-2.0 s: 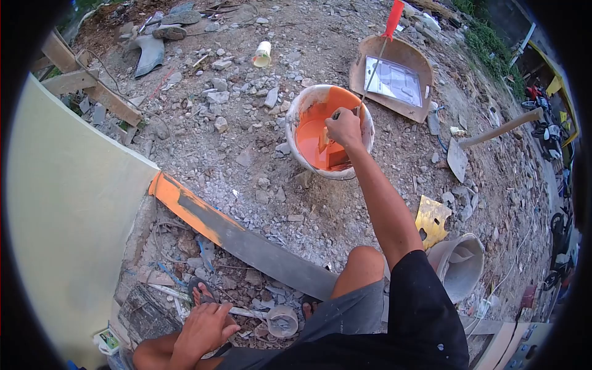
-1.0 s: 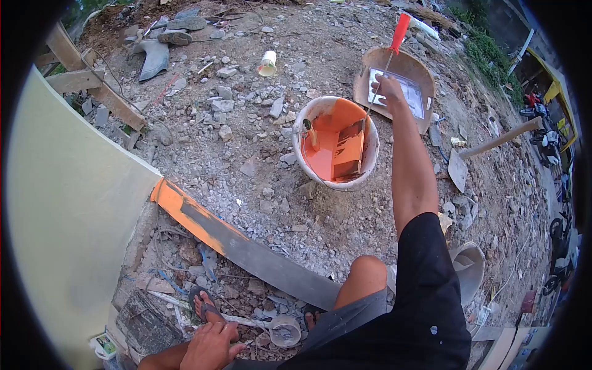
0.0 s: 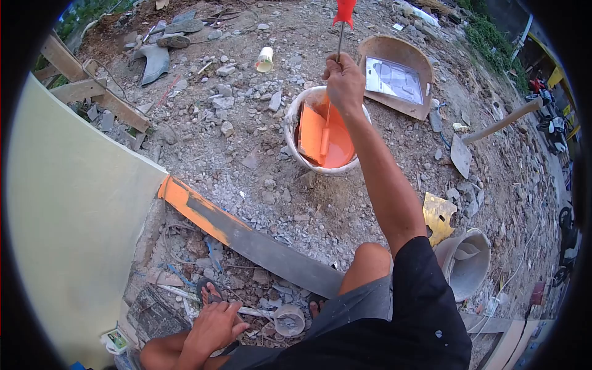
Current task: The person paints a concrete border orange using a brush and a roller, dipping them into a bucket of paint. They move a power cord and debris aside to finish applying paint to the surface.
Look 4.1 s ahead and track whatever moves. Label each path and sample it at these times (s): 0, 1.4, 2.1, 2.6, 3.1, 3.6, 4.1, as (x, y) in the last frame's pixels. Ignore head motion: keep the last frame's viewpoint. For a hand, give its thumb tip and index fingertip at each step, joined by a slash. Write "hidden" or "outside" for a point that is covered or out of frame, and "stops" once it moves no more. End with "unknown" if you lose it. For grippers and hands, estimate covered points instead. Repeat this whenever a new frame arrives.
paint roller with red handle: (336, 72) (288, 264) (288, 301) (258, 283) (194, 250) (209, 245) (188, 237)
thin grey cable: hidden (164, 230) (164, 230) (164, 230) (158, 225) (162, 227) (147, 223)
left hand: (248, 326)/(238, 306) (253, 261)/(275, 252) (281, 283)/(290, 284) (249, 282)/(264, 284) (168, 234)/(160, 230) (169, 229)/(165, 227) (151, 219)/(150, 221)
right hand: (333, 58)/(331, 59) (276, 270)/(271, 266) outside/(335, 352) (319, 357)/(311, 326) (239, 297)/(224, 273) (260, 318)/(248, 288) (224, 284)/(213, 259)

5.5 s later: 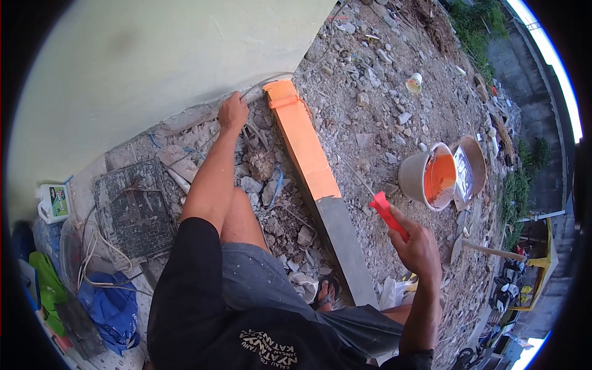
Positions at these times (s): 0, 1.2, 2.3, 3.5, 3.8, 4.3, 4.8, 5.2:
paint roller with red handle: (353, 173) (429, 268) (415, 320) (376, 133) (414, 229) (433, 351) (431, 351) outside
thin grey cable: (235, 99) (187, 254) hidden hidden hidden hidden hidden hidden
left hand: (243, 99)/(240, 98) (198, 271)/(185, 254) outside outside/(251, 361) outside/(257, 360) outside/(277, 363) outside/(276, 363) outside/(281, 357)
right hand: (397, 238)/(398, 212) (448, 318)/(448, 299) (429, 363)/(434, 348) (405, 210)/(402, 192) (434, 291)/(433, 272) outside outside outside

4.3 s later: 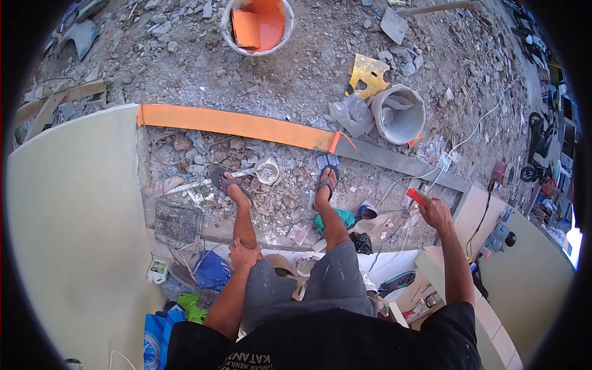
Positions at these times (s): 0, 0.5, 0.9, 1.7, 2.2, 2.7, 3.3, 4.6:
paint roller with red handle: (380, 169) (372, 173) (396, 206) (407, 228) (436, 225) (476, 207) (490, 199) (488, 196)
cement-stained empty bucket: (399, 115) (399, 115) (399, 115) (397, 114) (445, 75) (441, 26) (476, 42) hidden
left hand: (260, 249)/(236, 239) (261, 250)/(237, 239) (256, 249)/(233, 235) (388, 126)/(372, 123) (440, 80)/(432, 78) (439, 25)/(432, 25) (478, 65)/(470, 60) (484, 182)/(483, 177)
right hand: (422, 205)/(415, 191) (411, 207)/(407, 192) (413, 250)/(417, 238) (384, 270)/(382, 270) (417, 260)/(414, 260) (478, 212)/(473, 212) (499, 190)/(496, 189) (386, 165)/(376, 167)

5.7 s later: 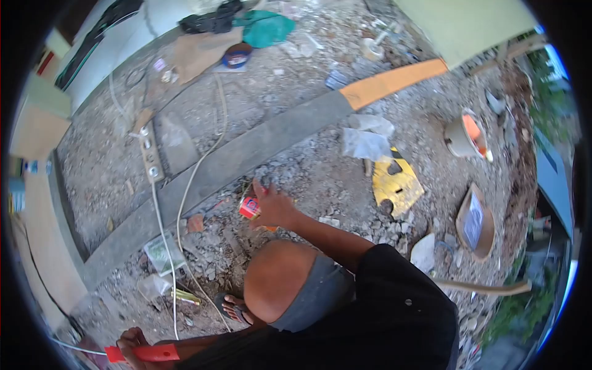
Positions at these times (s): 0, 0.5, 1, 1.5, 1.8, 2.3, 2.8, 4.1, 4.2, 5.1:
paint roller with red handle: (76, 348) (111, 291) (157, 238) (66, 317) (138, 329) (69, 328) (66, 326) (207, 103) (217, 91) (372, 111)
yellow and red can: (256, 210) (425, 335) hidden hidden hidden hidden hidden hidden hidden hidden
clear plastic bag: (366, 143) (366, 143) (366, 143) (366, 143) (362, 142) (403, 203) hidden (383, 248) stops
beige power cord: (192, 176) (192, 176) (192, 176) (192, 176) (192, 176) (192, 176) (192, 176) (192, 176) (192, 176) (122, 187)

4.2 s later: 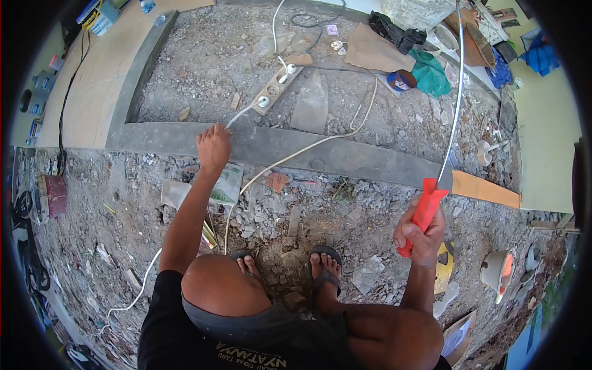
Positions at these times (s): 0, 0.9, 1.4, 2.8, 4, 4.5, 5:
paint roller with red handle: (455, 125) (493, 212) (502, 235) (515, 152) (545, 299) (529, 289) (538, 286)
beige power cord: (282, 161) (242, 94) (222, 94) stops
left hand: (231, 139)/(226, 127) (295, 128)/(299, 97) (365, 175)/(371, 145) (275, 323)/(282, 296) (541, 273)/(527, 270) unknown
right hand: (406, 224)/(414, 201) (440, 267)/(450, 254) (452, 302)/(458, 295) (546, 139)/(542, 133) (542, 316)/(537, 317) (528, 298)/(525, 301) (537, 296)/(535, 298)

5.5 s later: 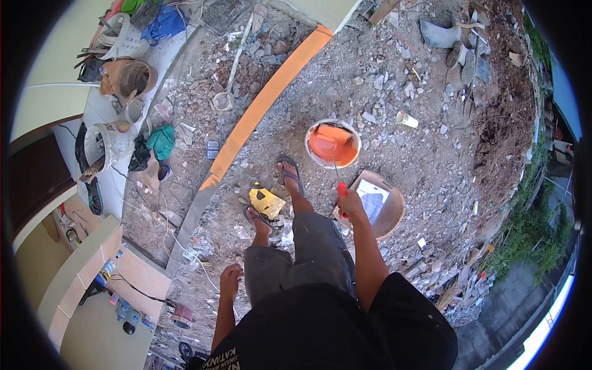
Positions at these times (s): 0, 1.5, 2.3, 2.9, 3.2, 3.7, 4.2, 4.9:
paint roller with red handle: (337, 174) (330, 167) (324, 169) (325, 174) (326, 171) (332, 181) (210, 202) (202, 190)
left hand: (237, 267)/(238, 265) (246, 260)/(248, 258) (251, 260)/(251, 259) (249, 261)/(251, 261) (250, 258)/(253, 257) (245, 265)/(241, 266) (251, 259)/(238, 259) (260, 242)/(258, 251)
right hand: (338, 196)/(339, 197) (336, 184)/(336, 186) (330, 180)/(331, 181) (333, 193)/(335, 194) (335, 187)/(336, 187) (368, 225)/(369, 206) (241, 197)/(227, 185) (212, 174)/(203, 170)

